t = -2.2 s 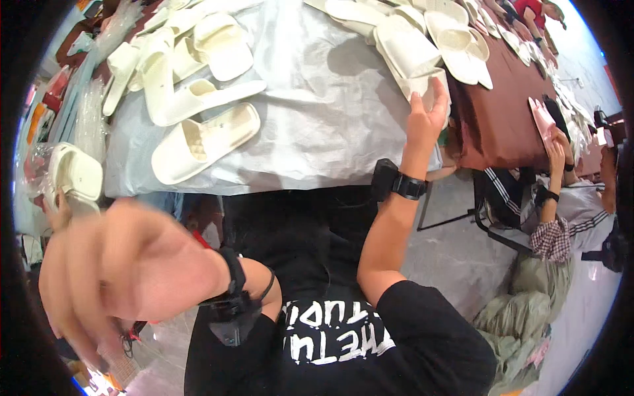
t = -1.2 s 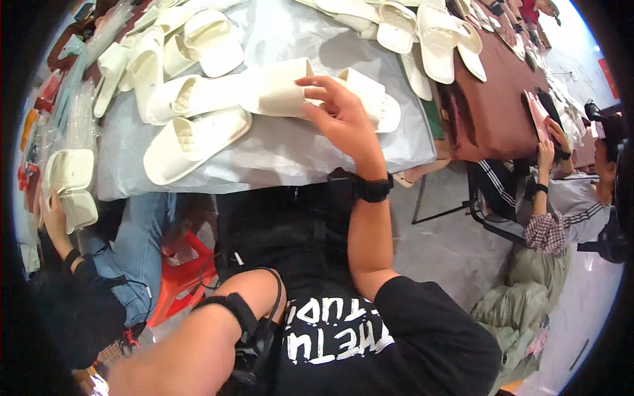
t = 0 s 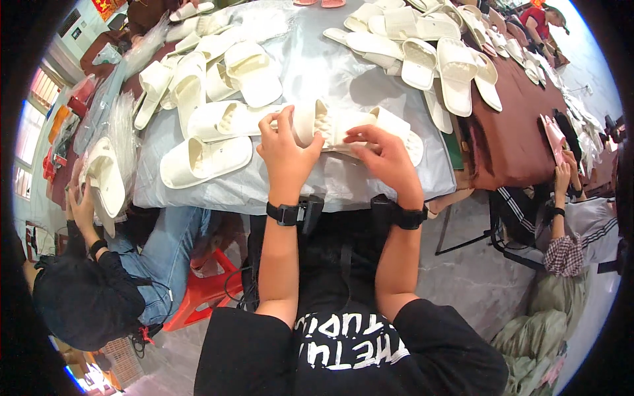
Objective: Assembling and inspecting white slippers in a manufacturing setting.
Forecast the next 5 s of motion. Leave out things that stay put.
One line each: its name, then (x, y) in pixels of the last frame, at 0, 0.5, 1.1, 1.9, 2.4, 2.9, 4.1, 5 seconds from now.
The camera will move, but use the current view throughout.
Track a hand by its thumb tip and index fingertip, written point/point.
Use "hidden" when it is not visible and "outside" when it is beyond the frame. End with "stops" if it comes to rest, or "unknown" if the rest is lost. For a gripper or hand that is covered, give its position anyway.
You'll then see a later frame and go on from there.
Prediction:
white slide slipper: (327, 129) (316, 165) (318, 194) (311, 161) (315, 164) (335, 169) (329, 164) (322, 162)
white slide slipper: (381, 131) (399, 132) (375, 131) (383, 133) (380, 132) (374, 129) (360, 121) (355, 125)
left hand: (314, 135)/(289, 108) (296, 159)/(292, 128) (322, 174)/(326, 141) (300, 129)/(284, 120) (303, 146)/(293, 122) (318, 133)/(317, 121) (298, 127)/(305, 122) (296, 128)/(301, 119)
right hand: (351, 153)/(345, 137) (384, 135)/(399, 123) (379, 152)/(369, 143) (343, 151)/(370, 132) (367, 161)/(373, 130) (362, 163)/(371, 131) (343, 153)/(348, 129) (336, 139)/(340, 134)

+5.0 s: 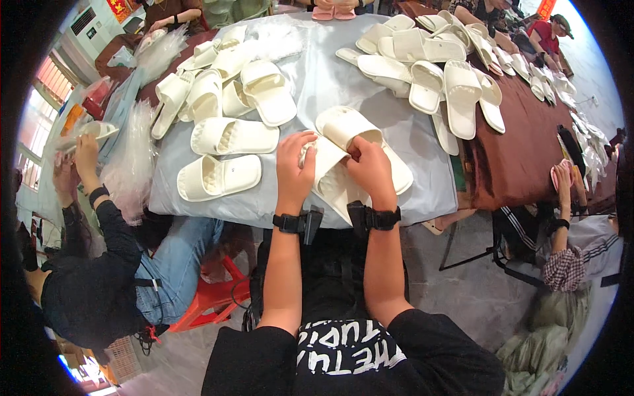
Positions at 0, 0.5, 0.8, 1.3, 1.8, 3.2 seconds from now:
white slide slipper: (333, 180) (336, 188) (340, 189) (342, 192) (338, 192) (344, 191)
thin plastic loop fastener: hidden hidden hidden (480, 165) (344, 168) hidden
left hand: (310, 148)/(314, 139) (316, 156)/(316, 133) (320, 162)/(315, 138) (354, 181)/(358, 187) (338, 173)/(339, 171) (322, 159)/(318, 144)
right hand: (346, 159)/(350, 154) (360, 158)/(354, 150) (379, 143)/(378, 130) (475, 161)/(460, 130) (348, 171)/(349, 146) (361, 159)/(356, 151)

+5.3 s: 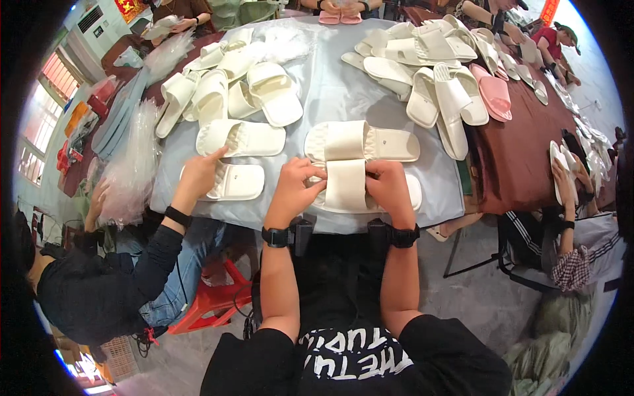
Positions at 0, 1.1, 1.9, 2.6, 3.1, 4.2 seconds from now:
left hand: (325, 185)/(325, 177) (342, 168)/(338, 161) (347, 185)/(328, 141) (330, 160)/(329, 160) (332, 162)/(331, 158) (334, 163)/(337, 154)
right hand: (360, 176)/(362, 171) (339, 171)/(340, 162) (334, 172)/(338, 166) (347, 160)/(348, 159) (341, 163)/(343, 159) (343, 164)/(345, 158)

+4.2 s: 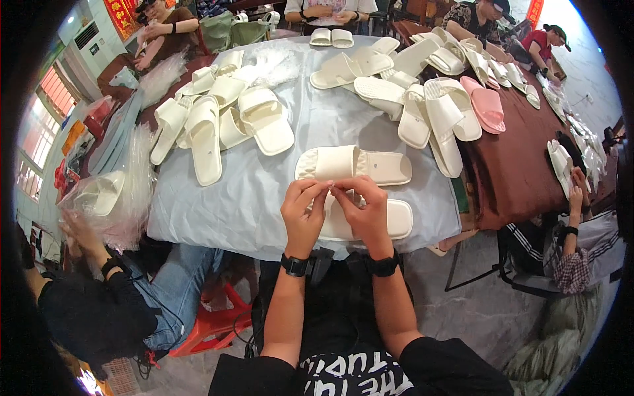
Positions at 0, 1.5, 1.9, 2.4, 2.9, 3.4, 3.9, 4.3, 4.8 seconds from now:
white slide slipper: (349, 218) (349, 218) (349, 218) (349, 218) (354, 218) (308, 207) (244, 206) (235, 199) (241, 201)
white slide slipper: (354, 166) (354, 166) (354, 166) (354, 166) (355, 167) (303, 167) (229, 173) (216, 171) (233, 162)
white slide slipper: (443, 126) (443, 126) (443, 126) (443, 126) (441, 117) (443, 120) (432, 131) (356, 159) (325, 200)
white slide slipper: (414, 118) (414, 118) (414, 118) (414, 118) (414, 118) (414, 118) (414, 118) (394, 188) (378, 186)
left hand: (327, 190)/(329, 181) (326, 194)/(314, 194) (327, 189)/(322, 190) (328, 195)/(328, 193) (314, 212)/(323, 176) (256, 202)/(262, 189) (204, 214)/(202, 206) (202, 218)/(198, 204) (290, 177)/(287, 166)
right hand: (336, 191)/(337, 185) (335, 196)/(338, 190) (338, 194)/(340, 187) (340, 199)/(342, 190) (435, 133)/(448, 120) (437, 134)/(443, 121) (428, 152)/(434, 138) (369, 187)/(363, 165) (341, 216)/(329, 196)

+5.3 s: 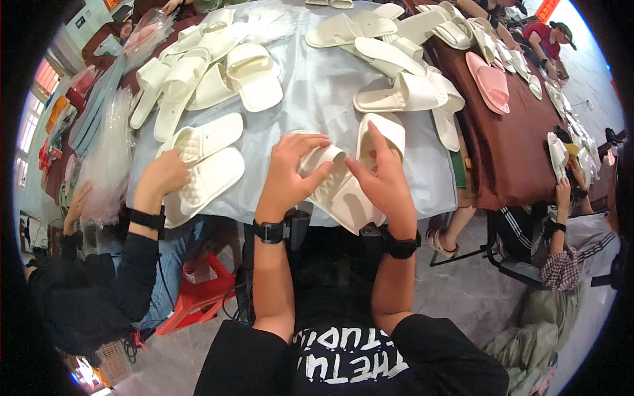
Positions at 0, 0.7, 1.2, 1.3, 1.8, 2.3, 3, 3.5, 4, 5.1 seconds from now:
white slide slipper: (337, 183) (321, 188) stops
white slide slipper: (380, 153) (353, 148) (356, 158) (356, 160) (357, 198) (363, 161) (364, 185) (354, 202) (355, 156) (320, 135)
left hand: (327, 164)/(325, 142) (405, 248)/(432, 212) (408, 284)/(428, 262) (398, 293)/(416, 275) (462, 267)/(460, 263) (483, 300)/(459, 287) (390, 324)/(368, 318) (430, 356)/(420, 354) (472, 363)/(467, 347) (256, 141)/(260, 148)
right hand: (354, 157)/(370, 132) (349, 158)/(348, 142) (347, 163)/(348, 149) (342, 165)/(345, 150) (331, 164)/(339, 149) (358, 158)/(360, 141) (343, 150)/(343, 147) (324, 163)/(331, 151) (344, 174)/(351, 160) (307, 50)/(310, 42)

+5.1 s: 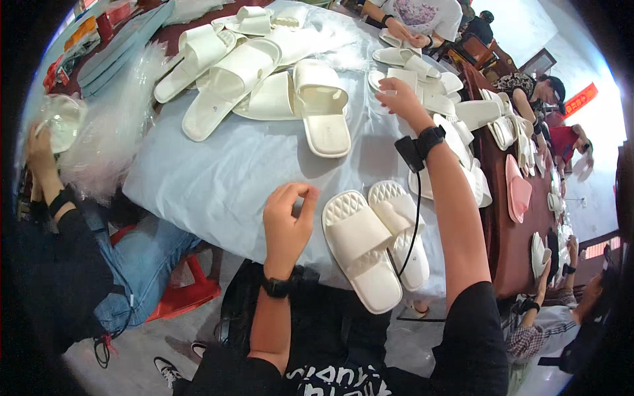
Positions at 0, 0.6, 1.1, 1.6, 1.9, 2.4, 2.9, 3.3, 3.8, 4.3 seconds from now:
thin plastic loop fastener: hidden hidden hidden hidden hidden hidden hidden hidden (414, 146) (421, 167)
left hand: (316, 190)/(312, 194) (123, 308)/(101, 279) (276, 161)/(299, 167) (313, 156)/(329, 160) (321, 149)/(332, 155) (333, 152)/(336, 157) (258, 53)/(271, 87) (318, 166)/(323, 173) (330, 173)/(331, 176) (370, 164)/(368, 154)
right hand: (375, 95)/(378, 86) (364, 78)/(360, 62) (366, 88)/(368, 86) (329, 163)/(330, 172) (326, 153)/(334, 163) (341, 146)/(346, 155) (346, 150)/(353, 154) (398, 135)/(395, 132) (428, 160)/(425, 157) (433, 180)/(432, 176)

